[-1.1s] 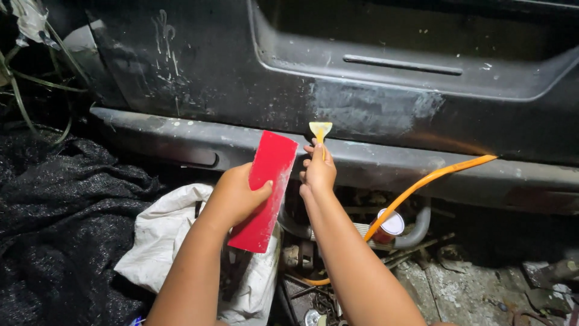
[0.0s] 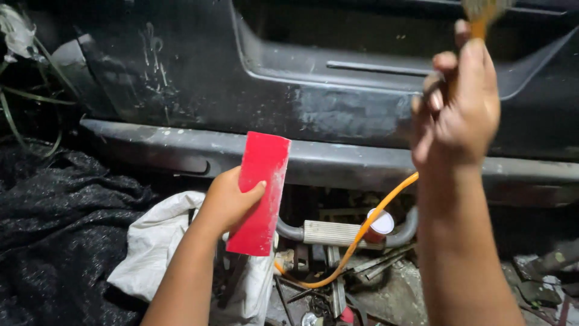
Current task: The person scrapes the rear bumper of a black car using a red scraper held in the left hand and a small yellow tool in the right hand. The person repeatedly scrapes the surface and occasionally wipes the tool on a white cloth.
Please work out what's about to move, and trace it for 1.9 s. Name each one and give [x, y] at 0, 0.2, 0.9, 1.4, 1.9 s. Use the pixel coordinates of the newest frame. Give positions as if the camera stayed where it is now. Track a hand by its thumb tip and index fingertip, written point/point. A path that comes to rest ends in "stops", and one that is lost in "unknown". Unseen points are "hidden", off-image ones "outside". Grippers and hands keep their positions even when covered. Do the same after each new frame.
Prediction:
red rectangular scraper: [259, 194] [289, 197] [327, 224] [327, 236] [339, 234]
small yellow putty knife: [480, 18] [424, 133] [405, 219] [377, 228] [363, 268]
left hand: [259, 184]/[259, 185] [283, 181]/[281, 175] [329, 225]/[326, 214] [327, 237]/[325, 228] [345, 230]/[336, 220]
right hand: [476, 48]/[462, 28] [429, 165]/[431, 143] [416, 248]/[414, 225] [397, 251]/[381, 232] [376, 273]/[370, 288]

